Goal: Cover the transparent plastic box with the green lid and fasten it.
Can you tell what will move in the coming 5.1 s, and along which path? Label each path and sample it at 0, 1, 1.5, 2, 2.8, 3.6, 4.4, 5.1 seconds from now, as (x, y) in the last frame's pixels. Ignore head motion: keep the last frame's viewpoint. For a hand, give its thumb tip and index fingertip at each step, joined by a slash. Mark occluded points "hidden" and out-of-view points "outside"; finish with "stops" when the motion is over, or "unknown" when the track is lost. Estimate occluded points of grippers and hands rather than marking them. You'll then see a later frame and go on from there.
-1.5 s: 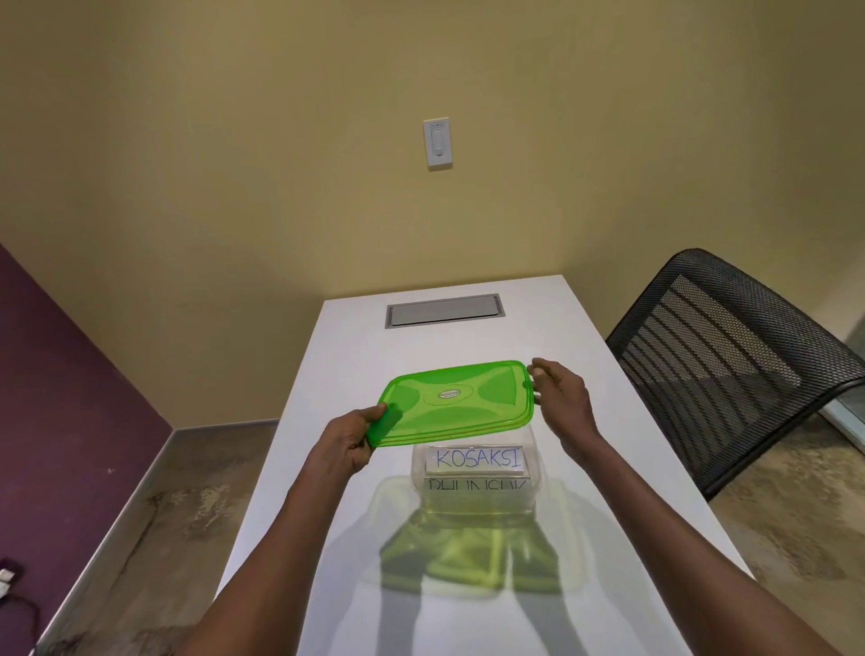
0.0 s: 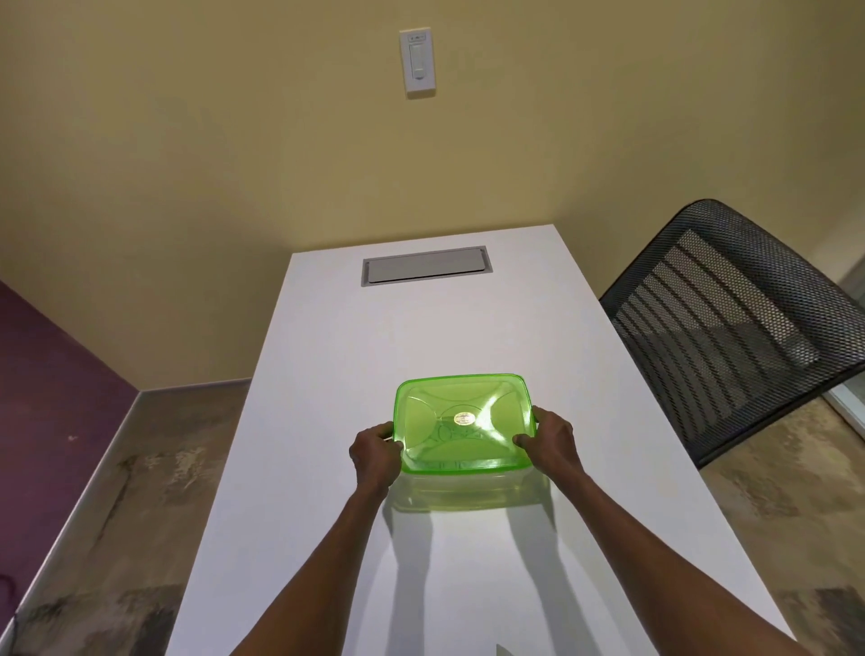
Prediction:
left hand: (397, 448)/(403, 430) (396, 452)/(407, 437) (399, 456)/(393, 440) (403, 428)/(382, 417) (495, 423)/(471, 390) (491, 421)/(466, 388) (397, 394)/(411, 405) (398, 399)/(406, 421)
right hand: (516, 440)/(527, 427) (525, 446)/(526, 425) (529, 457)/(530, 416) (524, 427)/(538, 422) (512, 390)/(519, 405) (513, 388)/(521, 392) (411, 387)/(423, 400) (407, 396)/(426, 389)

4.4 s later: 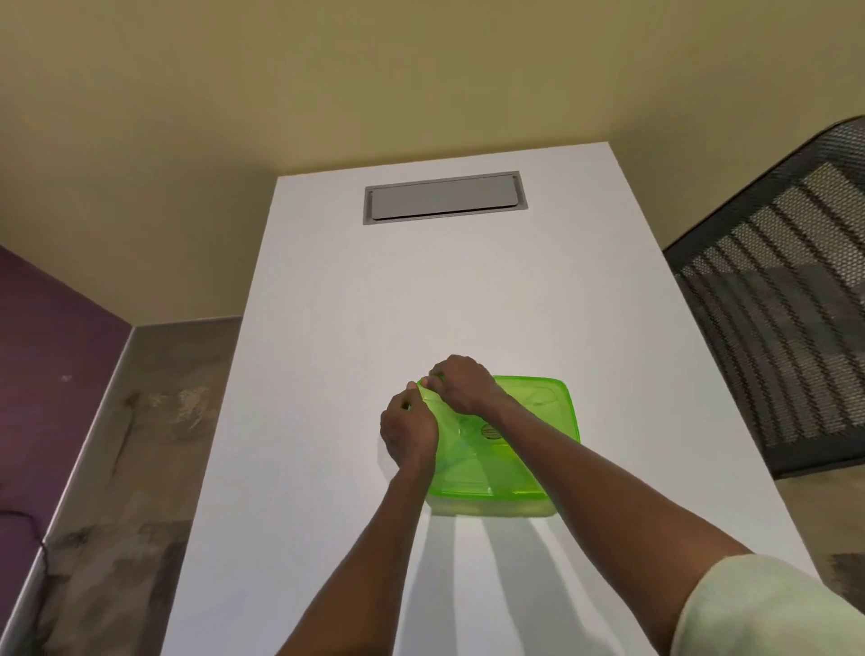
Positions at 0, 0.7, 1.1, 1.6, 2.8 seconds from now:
left hand: (406, 386)/(423, 397) (408, 389)/(417, 416) (408, 389)/(422, 407) (412, 434)/(409, 451) (446, 480)/(426, 450)
right hand: (424, 377)/(438, 391) (418, 382)/(442, 376) (417, 381)/(431, 386) (423, 453)/(431, 442) (504, 479)/(499, 481)

